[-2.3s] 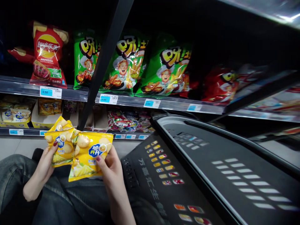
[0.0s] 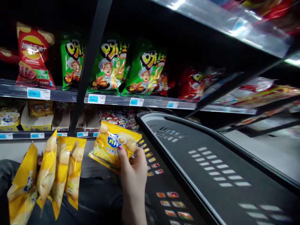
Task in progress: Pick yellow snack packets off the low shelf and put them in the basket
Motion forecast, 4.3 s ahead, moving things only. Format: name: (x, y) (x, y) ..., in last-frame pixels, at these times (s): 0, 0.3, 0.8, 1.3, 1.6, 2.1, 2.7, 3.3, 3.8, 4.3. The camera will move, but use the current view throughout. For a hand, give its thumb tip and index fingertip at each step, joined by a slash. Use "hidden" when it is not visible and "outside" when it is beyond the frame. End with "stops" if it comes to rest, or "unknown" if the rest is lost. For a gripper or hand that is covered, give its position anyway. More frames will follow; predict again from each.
bunch of yellow snack packets: hidden hidden (60, 164) (54, 142) (57, 142) (51, 144) (57, 146) (58, 148) (59, 150) (61, 156)
yellow snack packet: (115, 147) (91, 151) (80, 155) hidden hidden hidden hidden hidden hidden hidden
yellow snack packet: hidden hidden (45, 176) (58, 156) (60, 158) (78, 154) (124, 171) (119, 157) (109, 152) (86, 150)
right hand: (118, 145)/(121, 146) (87, 150)/(90, 151) (85, 147)/(79, 150) (62, 157)/(67, 151) (65, 154)/(66, 154) (86, 147)/(83, 144) (101, 153)/(101, 164) (101, 148)/(103, 152) (118, 143)/(114, 147) (85, 146)/(83, 150)

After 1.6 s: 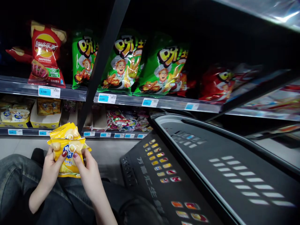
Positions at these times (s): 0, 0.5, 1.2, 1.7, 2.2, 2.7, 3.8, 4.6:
bunch of yellow snack packets: (66, 141) (60, 143) (65, 144) (66, 147) (68, 148) (70, 155) (73, 164) (68, 145)
yellow snack packet: (69, 157) (88, 154) (139, 177) (133, 161) (120, 154) (96, 151) hidden hidden
yellow snack packet: hidden hidden hidden hidden (59, 148) (59, 153) (68, 170) (78, 157)
left hand: (66, 151)/(66, 148) (55, 142)/(58, 137) (53, 143)/(55, 135) (55, 145)/(57, 136) (54, 147)/(50, 130) (56, 159)/(59, 145) (61, 171)/(69, 153) (65, 154)/(68, 146)
right hand: (74, 153)/(75, 153) (97, 147)/(92, 144) (114, 155)/(113, 166) (112, 150)/(114, 154) (130, 145)/(125, 150) (95, 147)/(92, 150) (87, 147)/(83, 148) (85, 153)/(86, 155)

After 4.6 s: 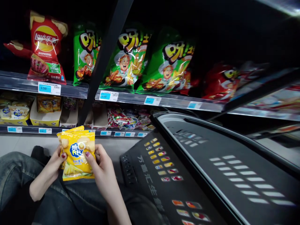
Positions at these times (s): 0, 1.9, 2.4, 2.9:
bunch of yellow snack packets: (68, 142) hidden hidden (76, 165)
yellow snack packet: (78, 155) (122, 159) (109, 153) (98, 148)
right hand: (86, 152)/(87, 153) (104, 148)/(100, 146) unknown

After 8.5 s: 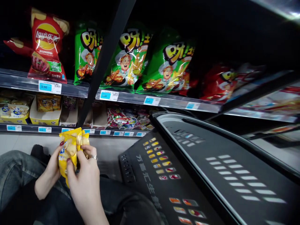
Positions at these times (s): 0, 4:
right hand: (71, 160)/(69, 154) (63, 168)/(72, 161)

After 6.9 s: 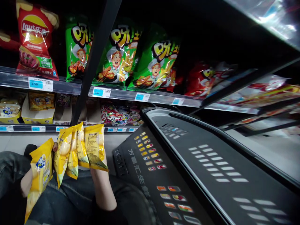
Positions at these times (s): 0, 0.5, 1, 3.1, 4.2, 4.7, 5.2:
bunch of yellow snack packets: hidden (59, 161) (64, 156) (53, 132) hidden hidden (70, 149)
yellow snack packet: (96, 147) (85, 149) hidden hidden hidden hidden hidden
yellow snack packet: hidden hidden (55, 173) (72, 155) (128, 152) (106, 149) (89, 148)
right hand: (93, 143)/(88, 143) (78, 150)/(72, 145) (62, 158)/(73, 137) (82, 152)/(79, 149) (114, 146)/(107, 143) unknown

